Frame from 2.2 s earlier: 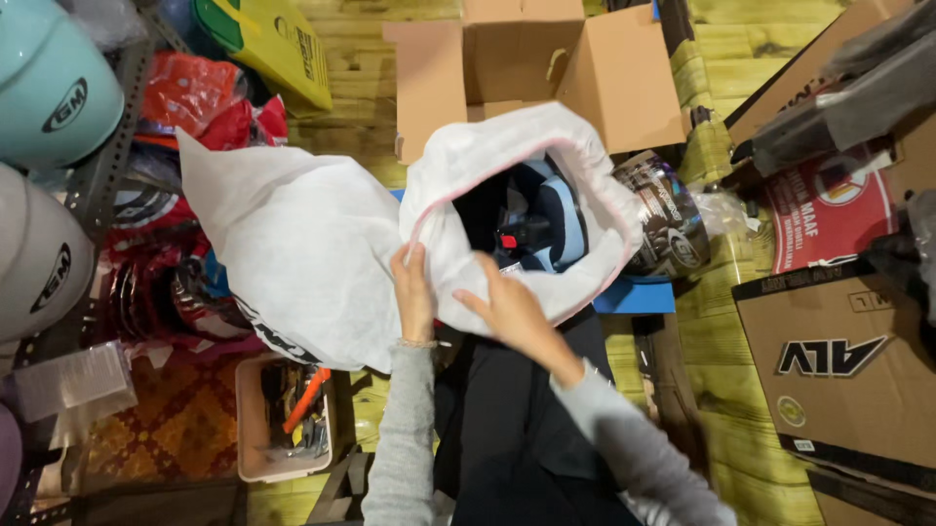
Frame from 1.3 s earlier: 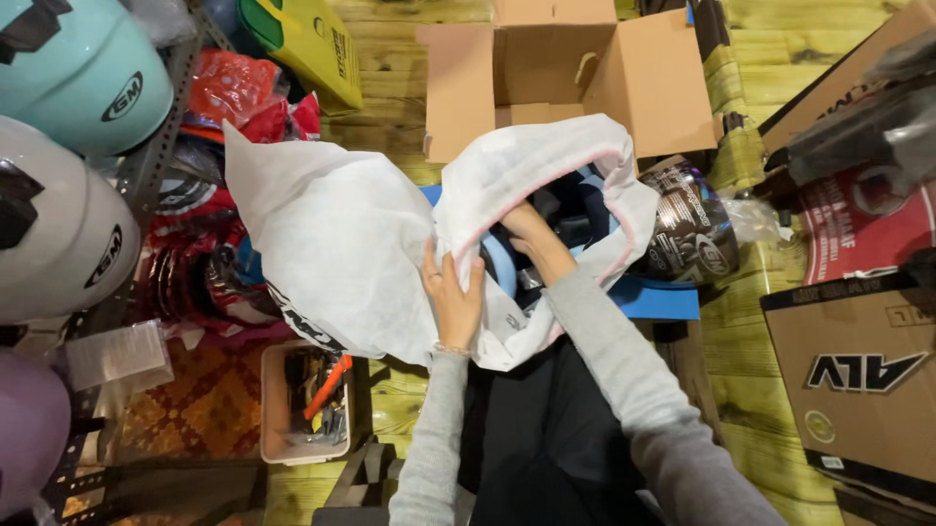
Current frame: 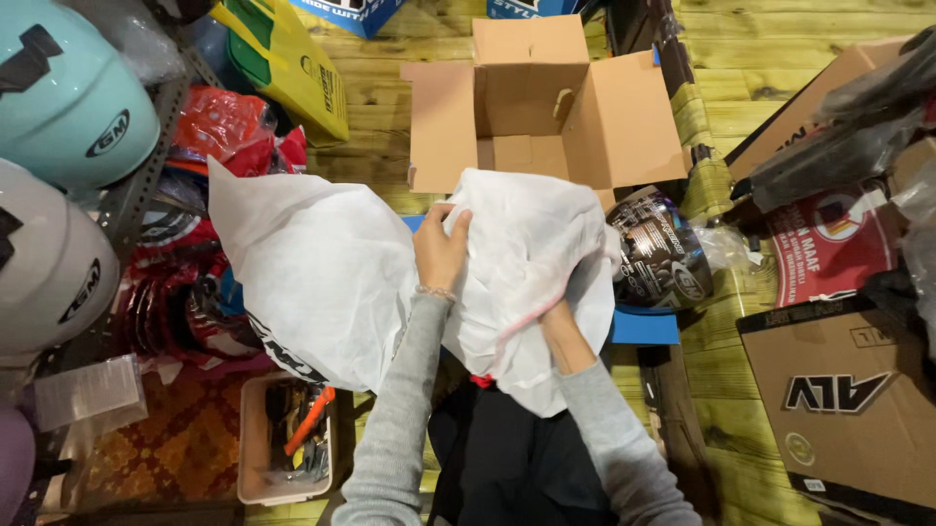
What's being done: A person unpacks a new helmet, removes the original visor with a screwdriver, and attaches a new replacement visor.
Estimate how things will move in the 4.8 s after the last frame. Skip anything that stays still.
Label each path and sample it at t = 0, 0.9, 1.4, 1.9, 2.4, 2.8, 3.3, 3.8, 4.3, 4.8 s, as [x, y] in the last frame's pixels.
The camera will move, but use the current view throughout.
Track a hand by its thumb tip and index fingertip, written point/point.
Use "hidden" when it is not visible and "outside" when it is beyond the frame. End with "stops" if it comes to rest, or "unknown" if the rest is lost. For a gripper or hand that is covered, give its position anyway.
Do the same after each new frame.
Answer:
glossy black helmet with blue lining: [529, 263] [528, 243] [531, 239] [533, 237] [523, 242] [529, 237] [519, 248] [519, 238] [506, 263] [503, 267]
white cloth bag with red drawstring: [526, 278] [498, 247] [486, 236] [462, 254] [482, 315] [492, 333] [496, 341] [486, 351] stops
black helmet side cover: hidden hidden hidden hidden hidden hidden [524, 234] [525, 210] [516, 236] [507, 242]
left hand: [468, 218]/[459, 216] [422, 233]/[417, 218] [573, 264]/[573, 228] [462, 188]/[472, 177] [457, 260]/[454, 247] [508, 323]/[473, 282] [442, 306]/[446, 302] [488, 284]/[437, 253] [499, 283]/[479, 241] [511, 271]/[483, 229]
right hand: [636, 291]/[614, 283] [609, 242]/[580, 238] [611, 238]/[581, 235] [617, 244]/[580, 231] [626, 239]/[593, 222] [635, 223]/[595, 212] [614, 220]/[582, 217] [570, 224]/[544, 233] [555, 253]/[530, 264] [582, 312]/[593, 316]

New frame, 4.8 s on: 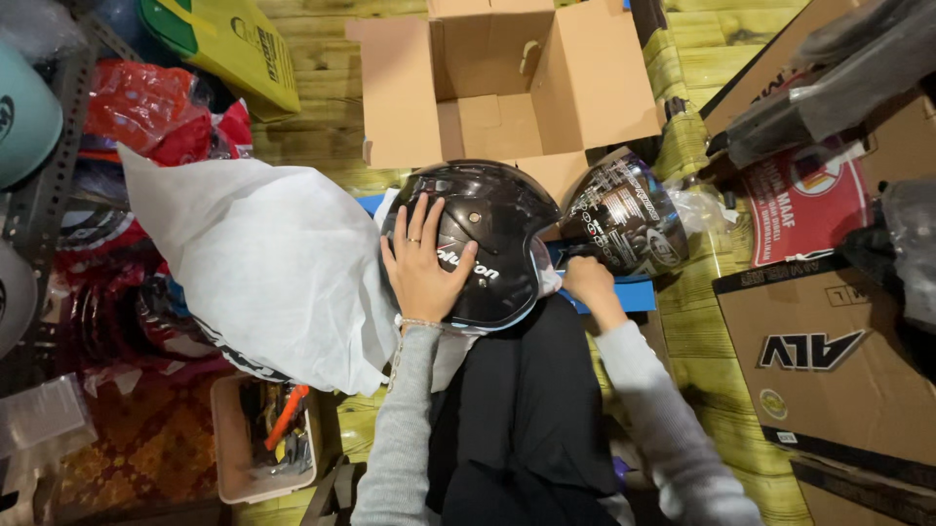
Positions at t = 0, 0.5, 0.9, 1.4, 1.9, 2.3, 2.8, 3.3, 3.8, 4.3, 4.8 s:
yellow-capped screwdriver: hidden hidden hidden hidden hidden [583, 232] [586, 162] [491, 163] [430, 160] [441, 173] [442, 174]
left hand: [478, 250]/[445, 206] [471, 251]/[431, 209] [470, 251]/[436, 207] [469, 255]/[439, 209] [487, 251]/[438, 209] [487, 250]/[440, 211] [501, 251]/[439, 208] stops
right hand: [559, 282]/[570, 285] [539, 287]/[545, 284] [536, 265]/[546, 266] [541, 267]/[549, 264] [544, 259]/[546, 262] [573, 246]/[586, 235] [667, 149]/[639, 120] [529, 143]/[509, 132] [409, 190]/[461, 155] [411, 183]/[478, 164] [473, 179]/[432, 190]

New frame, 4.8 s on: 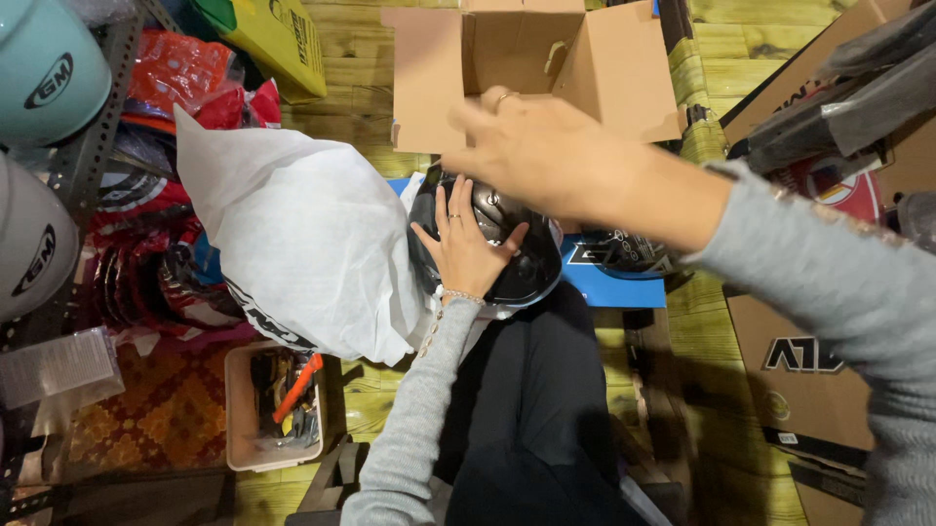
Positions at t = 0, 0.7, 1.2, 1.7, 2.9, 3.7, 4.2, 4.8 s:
yellow-capped screwdriver: [483, 153] [487, 158] [486, 147] [482, 143] [486, 139] [492, 134] [484, 129] [541, 152]
left hand: [528, 236]/[468, 189] [528, 234]/[491, 186] [497, 201]/[496, 196] [500, 202]/[499, 196] [498, 207]/[492, 202] [502, 202]/[495, 201] [507, 216]/[495, 182] [521, 237]/[509, 172]
right hand: [513, 160]/[472, 169] [457, 167]/[496, 137] [456, 160]/[490, 124] [465, 164]/[485, 132] [470, 165]/[497, 125] [482, 161]/[468, 118] [476, 164]/[471, 99] [521, 186]/[519, 146]

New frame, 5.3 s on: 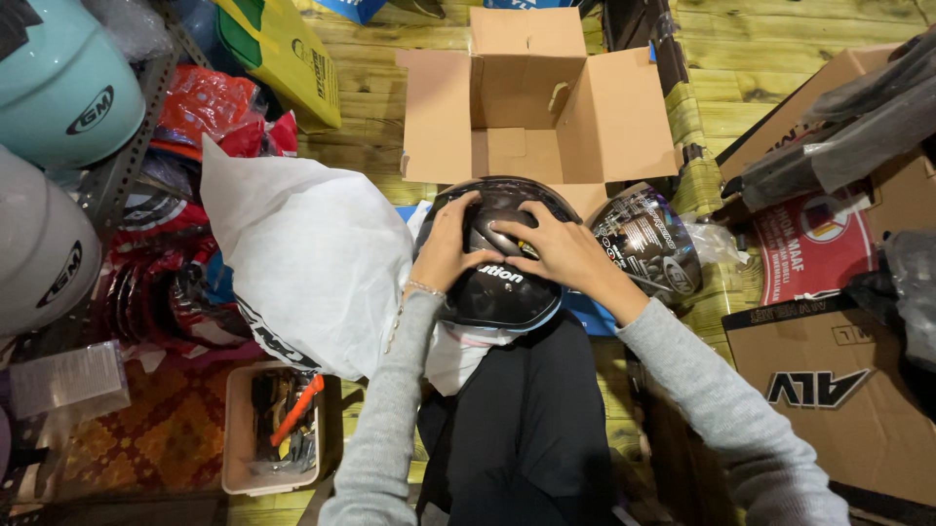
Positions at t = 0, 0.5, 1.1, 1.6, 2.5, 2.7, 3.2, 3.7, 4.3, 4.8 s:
glossy black helmet with blue lining: [493, 253] [493, 256] [490, 253] [492, 253] [491, 253] [491, 250] [491, 250] [502, 202] [504, 217] [498, 237]
yellow-capped screwdriver: [532, 248] [534, 242] [552, 246] [640, 361] [610, 367] [616, 367] [600, 342] [593, 314] [604, 286] [602, 261]
black helmet side cover: [502, 231] [505, 232] [517, 229] [605, 298] [592, 281] [592, 281] [592, 281] hidden hidden hidden
left hand: [511, 267]/[483, 195] [495, 251]/[472, 206] [494, 250]/[473, 207] [491, 251]/[468, 207] [542, 290]/[524, 246] [563, 284]/[515, 233] [541, 200]/[540, 180] [466, 191]/[440, 134] [448, 262]/[397, 231] [460, 305]/[419, 280]
right hand: [513, 270]/[497, 234] [515, 266]/[500, 235] [530, 266]/[518, 234] [628, 289]/[601, 305] [603, 310]/[595, 316] [591, 316]/[592, 325] [570, 301]/[568, 303] [560, 287]/[565, 278] [598, 218]/[583, 200] [570, 268]/[571, 230]

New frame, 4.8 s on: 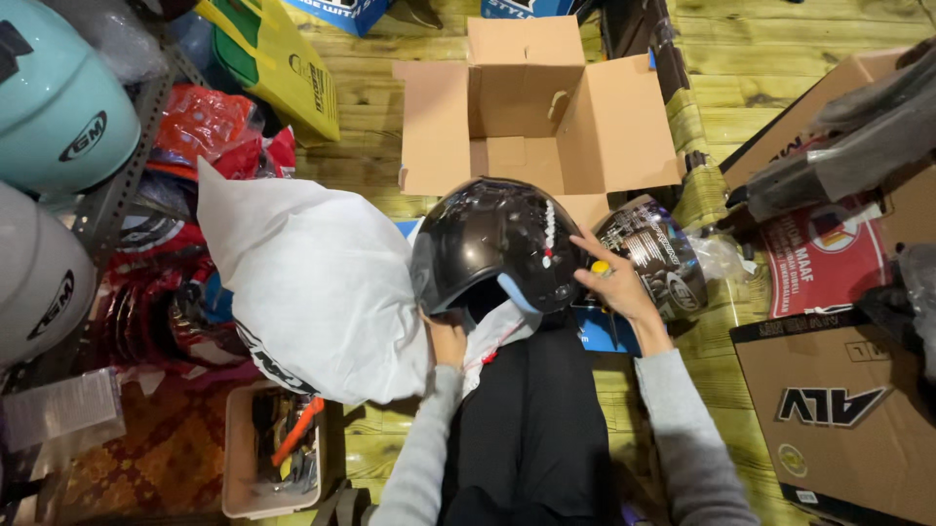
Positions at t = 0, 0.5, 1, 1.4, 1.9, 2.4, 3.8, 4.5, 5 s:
yellow-capped screwdriver: [601, 275] [604, 271] [577, 202] [555, 204] [523, 200] [520, 202] [533, 197] [535, 183] [531, 175]
black helmet side cover: [515, 234] [506, 243] [503, 247] [499, 246] [500, 247] [502, 246] stops
left hand: [459, 320]/[417, 295] [530, 275]/[497, 221] [524, 281]/[490, 239] [523, 280]/[490, 238] [524, 281]/[490, 238] [507, 260]/[497, 237] [527, 247]/[513, 231] [525, 246]/[504, 235] [538, 259]/[475, 211]
right hand: [568, 283]/[569, 243] [569, 292]/[568, 255] [658, 157]/[617, 184] [617, 154]/[586, 187] [512, 211]/[552, 187] [528, 212]/[536, 201] [521, 193]/[562, 172] [521, 201]/[555, 161] [527, 193]/[529, 150]

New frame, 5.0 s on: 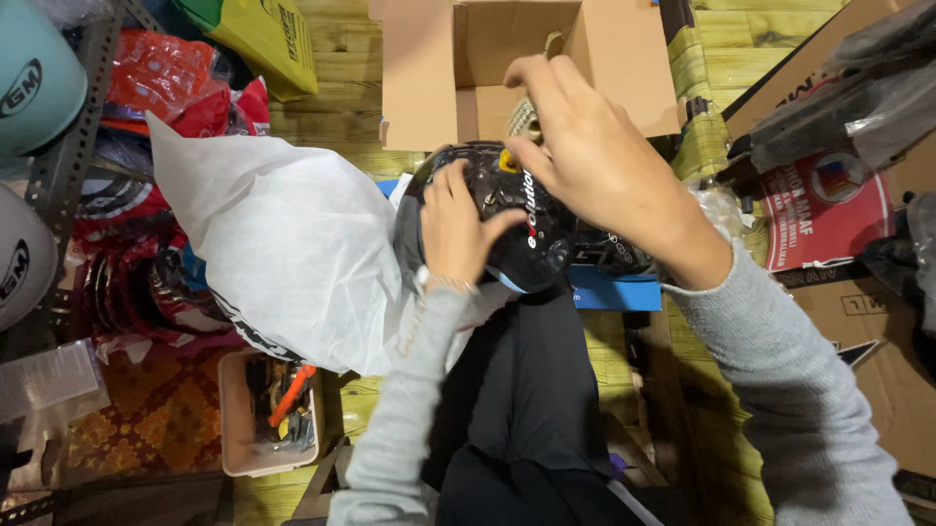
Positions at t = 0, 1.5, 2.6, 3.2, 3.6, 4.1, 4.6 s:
white cloth bag with red drawstring: [471, 314] [471, 314] [471, 314] [471, 314] [428, 322] [442, 304] [457, 293]
yellow-capped screwdriver: [519, 129] [626, 305] [615, 302] [607, 300] [600, 298] [586, 294] [586, 294]
black helmet side cover: [494, 202] [579, 256] [585, 271] [587, 270] [589, 275] [593, 283] [593, 283]
left hand: [530, 221]/[461, 171] [580, 302]/[556, 240] [512, 273]/[481, 227] [498, 303]/[493, 282] [474, 319]/[468, 300] [454, 288]/[444, 281] [459, 286]/[464, 279]
right hand: [515, 150]/[516, 99] [584, 257]/[585, 268] [587, 283]/[590, 289] [585, 280]/[590, 291] [575, 243]/[607, 232] [503, 283]/[522, 211] [525, 262]/[546, 194]

